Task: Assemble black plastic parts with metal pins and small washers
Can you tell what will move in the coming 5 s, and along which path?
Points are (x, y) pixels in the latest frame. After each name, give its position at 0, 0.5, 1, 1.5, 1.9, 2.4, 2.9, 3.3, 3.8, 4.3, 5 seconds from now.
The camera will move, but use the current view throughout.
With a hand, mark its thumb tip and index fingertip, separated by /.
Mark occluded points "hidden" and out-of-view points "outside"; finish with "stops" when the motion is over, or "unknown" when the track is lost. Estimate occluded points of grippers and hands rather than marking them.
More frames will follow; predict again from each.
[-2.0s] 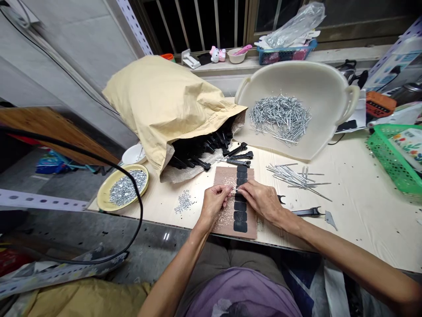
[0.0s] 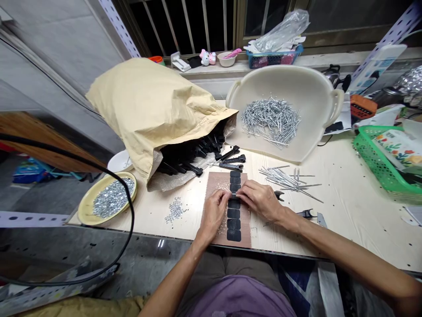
black plastic part with metal pin: (258, 195) (260, 197) (261, 199) (285, 177) (318, 197) (314, 208) (274, 210) (264, 207) (262, 207) (269, 211) (259, 211)
left hand: (231, 193)/(232, 199) (232, 187)/(234, 189) (234, 189)/(233, 195) (240, 193)/(243, 192) (256, 210)/(254, 214) (253, 207)/(258, 209) (249, 192)/(247, 195) (241, 193)/(240, 193) (241, 196)/(239, 195) (240, 199)/(239, 197) (234, 199)/(233, 198)
right hand: (240, 195)/(240, 195) (241, 193)/(240, 193) (242, 194)/(241, 195) (271, 173)/(269, 173) (302, 191)/(298, 189) (298, 201)/(295, 200) (263, 205)/(254, 199) (253, 203)/(247, 200) (251, 203)/(246, 201) (249, 206)/(245, 203) (242, 205)/(238, 204)

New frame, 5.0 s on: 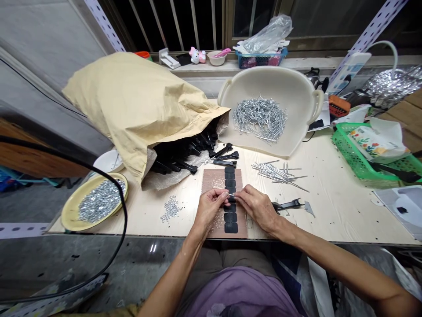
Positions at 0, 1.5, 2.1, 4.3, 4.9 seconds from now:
black plastic part with metal pin: (254, 203) (248, 200) (249, 198) (277, 191) (275, 218)
left hand: (230, 193)/(229, 193) (224, 192)/(223, 191) (222, 190)/(221, 191) (210, 190)/(212, 183) (175, 202)/(176, 195)
right hand: (238, 198)/(234, 198) (234, 197)/(233, 196) (233, 196)/(230, 195) (257, 195)/(255, 197) (213, 159)/(213, 162)

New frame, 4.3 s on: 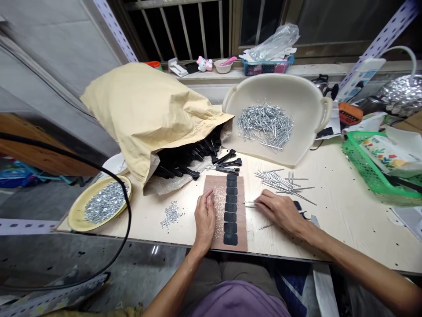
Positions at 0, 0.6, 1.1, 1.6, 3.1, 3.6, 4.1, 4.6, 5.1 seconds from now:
black plastic part with metal pin: (278, 205) (272, 234) stops
black plastic part with metal pin: (226, 158) (225, 158) (230, 158) (230, 194) (240, 208) (243, 205) (239, 209) (238, 207) (244, 205)
left hand: (211, 198)/(213, 190) (174, 209)/(177, 202) (176, 223)/(179, 217) (176, 217)/(179, 217) (206, 199)/(209, 198) (210, 199)/(211, 197) (206, 201)/(209, 201) (207, 203)/(209, 203) (205, 198)/(207, 197)
right hand: (258, 206)/(257, 208) (216, 166)/(216, 168) (221, 157)/(220, 153) (216, 198)/(211, 193) (218, 203)/(220, 204) (222, 202)/(222, 203) (217, 205)/(217, 205) (216, 206)/(217, 207) (226, 202)/(222, 199)

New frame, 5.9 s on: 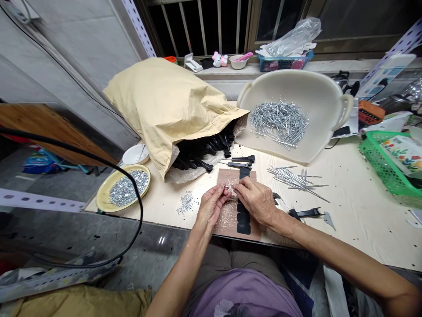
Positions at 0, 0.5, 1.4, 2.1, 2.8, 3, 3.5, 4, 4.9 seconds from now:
black plastic part with metal pin: (257, 193) (257, 195) (253, 193) (252, 196) (253, 200) (258, 211) (259, 209) (257, 201) (273, 179)
left hand: (226, 186)/(225, 185) (225, 186)/(225, 185) (220, 184)/(220, 183) (221, 187)/(222, 187) (222, 187)/(223, 189) (224, 188)/(226, 190) (226, 188)/(228, 184) (228, 187)/(230, 183) (231, 192)/(221, 178)
right hand: (238, 190)/(236, 189) (236, 191)/(236, 191) (238, 188)/(234, 186) (232, 189)/(234, 193) (231, 190)/(236, 199) (230, 194)/(234, 203) (233, 189)/(236, 199) (237, 189)/(241, 199) (256, 185)/(254, 189)

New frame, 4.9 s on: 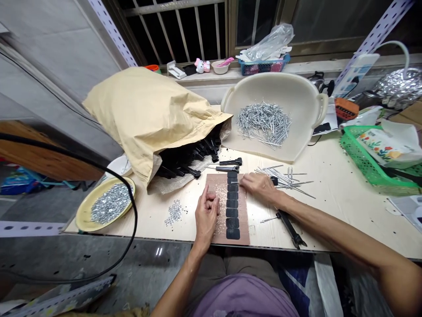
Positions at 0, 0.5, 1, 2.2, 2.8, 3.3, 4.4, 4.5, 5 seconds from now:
black plastic part with metal pin: (290, 229) (290, 229) (290, 229) (329, 256) (371, 281) hidden hidden hidden hidden
black plastic part with metal pin: (285, 217) (285, 217) hidden (337, 247) (394, 284) hidden hidden hidden hidden
black plastic part with metal pin: (260, 181) (256, 203) (258, 195) (330, 229) (365, 252) hidden hidden hidden hidden
black plastic part with metal pin: (230, 163) (230, 163) (230, 163) (230, 163) (230, 163) (230, 163) (240, 165) (233, 177) (238, 203)
left hand: (218, 199)/(208, 185) (213, 198)/(205, 185) (213, 197)/(206, 185) (219, 198)/(214, 186) (219, 199)/(215, 186) (218, 201)/(217, 190) (173, 204)/(177, 204) (176, 202)/(178, 203) (206, 194)/(207, 194)
right hand: (244, 189)/(243, 193) (240, 204)/(242, 210) (244, 198)/(243, 203) (306, 241)/(308, 242) (319, 221)/(318, 226) (365, 269)/(361, 251) (224, 165)/(221, 163) (220, 176)/(216, 173) (221, 201)/(212, 195)

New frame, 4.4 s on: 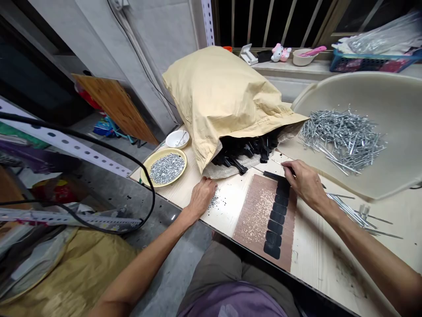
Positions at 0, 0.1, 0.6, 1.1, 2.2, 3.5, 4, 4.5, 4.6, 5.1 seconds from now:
black plastic part with metal pin: (305, 177) (296, 187) (302, 221) (306, 226) (305, 229) (308, 231) (306, 231) (313, 224) (314, 224) (308, 224)
left hand: (217, 189)/(219, 190) (221, 189)/(223, 190) (266, 196)/(262, 195) (274, 198)/(270, 198) (275, 206)/(269, 202) (275, 211)/(269, 210) (273, 210)/(269, 207) (275, 203)/(274, 204) (273, 200)/(274, 204) (280, 204)/(276, 202)
right hand: (285, 171)/(279, 166) (282, 182)/(274, 176) (280, 210)/(269, 199) (287, 212)/(275, 201) (283, 213)/(279, 212) (283, 217)/(279, 218) (279, 215)/(278, 217) (292, 215)/(285, 212) (293, 214)/(285, 212) (292, 216)/(287, 215)

